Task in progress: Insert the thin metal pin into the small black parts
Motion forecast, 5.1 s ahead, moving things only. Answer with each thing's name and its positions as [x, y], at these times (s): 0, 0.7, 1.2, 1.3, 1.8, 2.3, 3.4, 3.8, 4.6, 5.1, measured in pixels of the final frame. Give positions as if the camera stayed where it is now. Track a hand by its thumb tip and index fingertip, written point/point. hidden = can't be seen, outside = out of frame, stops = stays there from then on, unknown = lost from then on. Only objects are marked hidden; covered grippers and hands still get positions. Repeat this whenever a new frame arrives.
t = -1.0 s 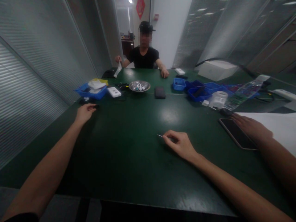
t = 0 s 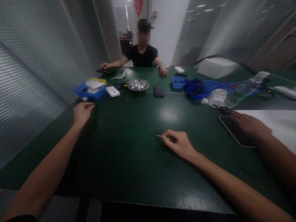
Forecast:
small black part: [96, 105] [97, 105] [97, 105] [97, 105] [97, 105] [97, 105] [154, 138] [153, 138] [154, 139] [115, 109]
left hand: [94, 106]/[93, 105] [96, 107]/[94, 105] [96, 106]/[93, 105] [96, 106]/[93, 105] [95, 105]/[93, 105] [96, 104]/[94, 105] [154, 140]/[156, 137] [154, 140]/[156, 138] [150, 141]/[158, 138] [113, 112]/[115, 109]

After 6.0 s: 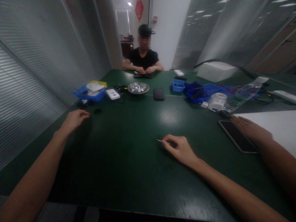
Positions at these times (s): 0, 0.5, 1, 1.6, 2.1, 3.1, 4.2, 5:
small black part: [98, 111] [98, 111] [99, 110] [100, 110] [118, 118] [153, 143] [151, 144] [103, 114]
left hand: [89, 117]/[89, 114] [92, 112]/[89, 110] [98, 111]/[96, 108] [98, 111]/[97, 109] [118, 119]/[117, 118] [154, 147]/[156, 143] [149, 148]/[155, 145] [101, 117]/[102, 112]

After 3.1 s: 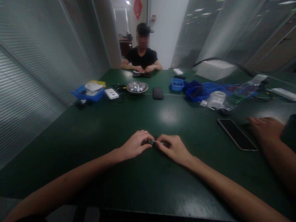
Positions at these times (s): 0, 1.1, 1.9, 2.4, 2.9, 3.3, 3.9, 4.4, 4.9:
thin metal pin tool: [155, 141] [157, 143] [159, 142] stops
small black part: [152, 142] [150, 144] [102, 114] [103, 114] [103, 113] [105, 112] [106, 114] [105, 114] [131, 122]
left hand: [153, 146]/[155, 142] [148, 147]/[154, 145] [99, 117]/[100, 112] [97, 114]/[95, 113] [102, 112]/[101, 110] [105, 113]/[104, 111] [106, 115]/[104, 112] [105, 114]/[103, 113] [130, 123]/[131, 122]
right hand: [158, 143]/[158, 146] [160, 145]/[159, 147] [163, 144]/[161, 146] stops

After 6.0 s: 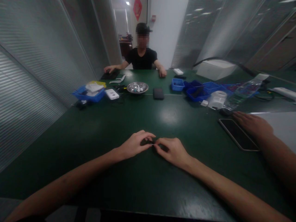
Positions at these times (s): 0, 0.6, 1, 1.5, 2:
small black part: [152, 141] [131, 134] [102, 114] [99, 114] [99, 114]
left hand: [151, 146]/[156, 138] [126, 134]/[132, 132] [101, 116]/[103, 113] [96, 118]/[94, 119] [96, 113]/[95, 111]

